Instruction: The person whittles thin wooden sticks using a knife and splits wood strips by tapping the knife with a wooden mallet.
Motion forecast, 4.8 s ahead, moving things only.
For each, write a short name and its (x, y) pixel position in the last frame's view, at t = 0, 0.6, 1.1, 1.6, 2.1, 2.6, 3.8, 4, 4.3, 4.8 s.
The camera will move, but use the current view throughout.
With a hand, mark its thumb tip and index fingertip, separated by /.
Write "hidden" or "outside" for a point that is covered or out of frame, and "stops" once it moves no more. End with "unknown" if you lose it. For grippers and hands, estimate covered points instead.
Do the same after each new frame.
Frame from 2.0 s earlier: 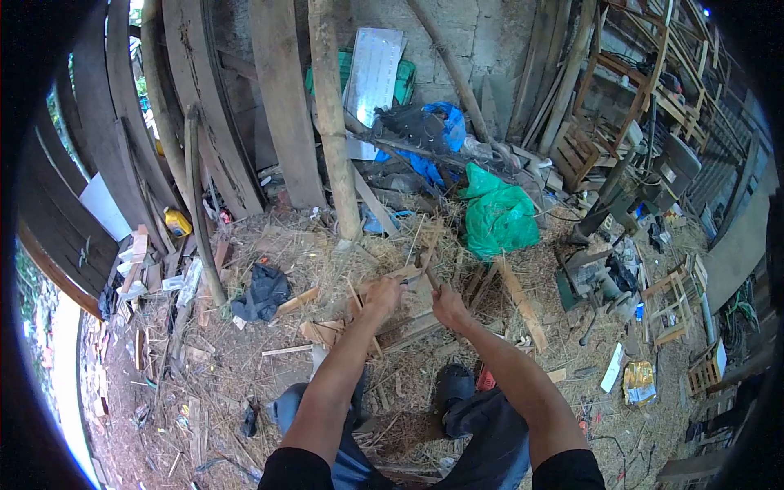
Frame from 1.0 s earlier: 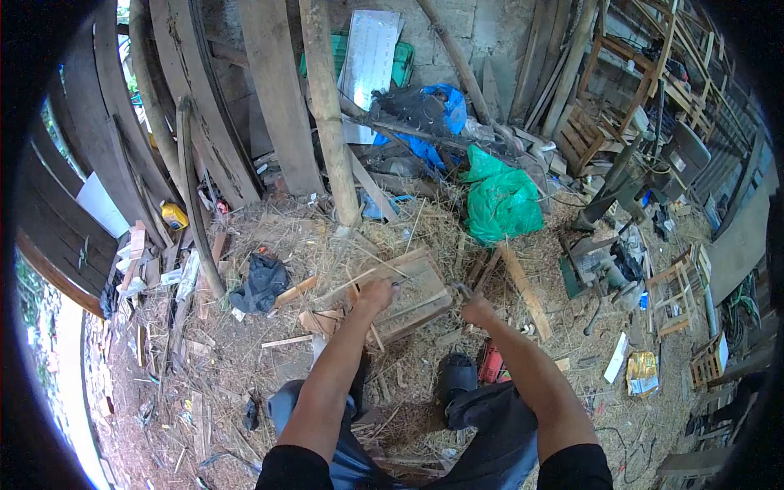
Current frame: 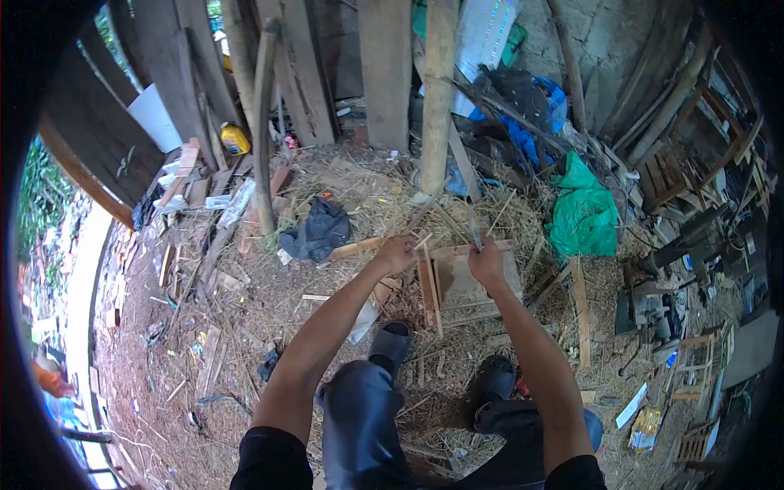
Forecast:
knife with dark handle: (475, 233) (486, 225) (631, 209) (586, 256) (570, 253) (573, 259) (550, 254) (573, 241) (614, 264) (529, 263)
thin wooden stick: (421, 243) (465, 249) (536, 259) (588, 195) (600, 213) (583, 205) (589, 248) (576, 254) (562, 249) (581, 246)
left hand: (412, 253)/(416, 243) (436, 231)/(441, 223) (528, 272)/(528, 263) (542, 252)/(554, 245) (550, 270)/(561, 251) (545, 261)/(558, 249) (556, 282)/(560, 284) (541, 286)/(551, 275) (520, 292)/(528, 276) (546, 284)/(543, 297)
right hand: (473, 244)/(478, 245) (480, 239)/(483, 240) (609, 218)/(601, 228) (581, 260)/(584, 261) (571, 270)/(576, 274) (566, 270)/(577, 256) (580, 265)/(580, 270) (593, 264)/(591, 271) (611, 278)/(611, 282) (564, 267)/(564, 272)

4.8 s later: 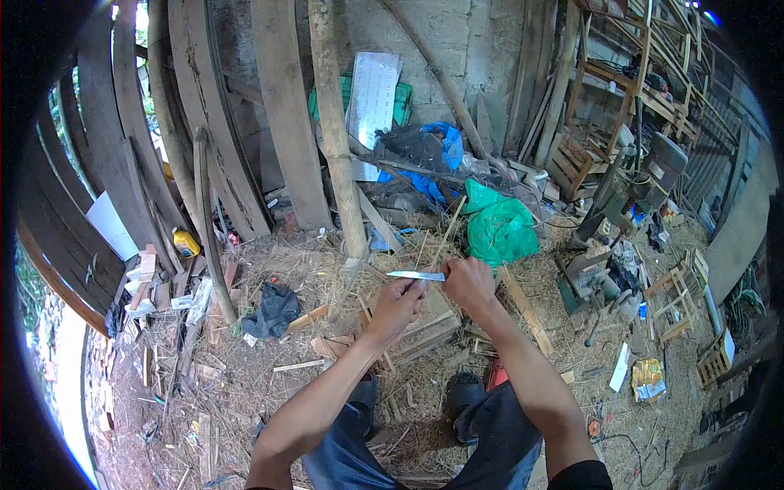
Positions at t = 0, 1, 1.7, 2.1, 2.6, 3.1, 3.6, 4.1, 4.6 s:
knife with dark handle: (420, 276) (463, 238) (478, 242) (442, 257) (435, 280) (465, 254) (449, 244) (432, 273) (508, 250)
thin wooden stick: (440, 246) (448, 262) (447, 269) (449, 257) (455, 262) (448, 264) (401, 334) (413, 332) (430, 309)
left hand: (423, 282)/(426, 292) (426, 294)/(437, 288) (428, 298)/(441, 293) (426, 295)/(440, 292) (428, 300)/(442, 299) (425, 300)/(436, 299) (427, 290)/(434, 287) (434, 291)/(441, 290) (428, 311)/(434, 312)
right hand: (448, 269)/(452, 273) (484, 267)/(487, 270) (494, 256)/(499, 262) (469, 264)/(467, 265) (462, 272)/(470, 275) (463, 265)/(465, 263) (436, 274)/(441, 287) (458, 272)/(457, 270) (517, 268)/(519, 273)

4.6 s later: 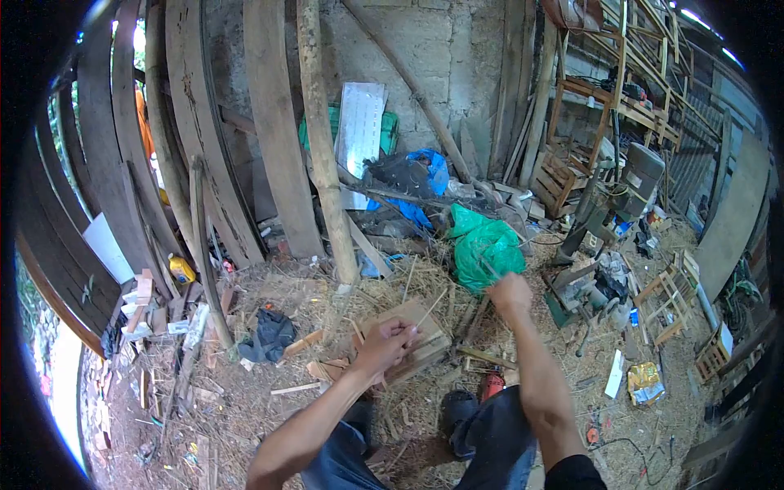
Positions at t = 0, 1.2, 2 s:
knife with dark handle: (490, 269) (440, 282) (475, 250)
left hand: (415, 327)/(420, 328) (411, 311)/(410, 314) (418, 311)/(418, 314)
right hand: (499, 285)/(502, 290) (462, 284)/(468, 289) (452, 274)/(451, 278)

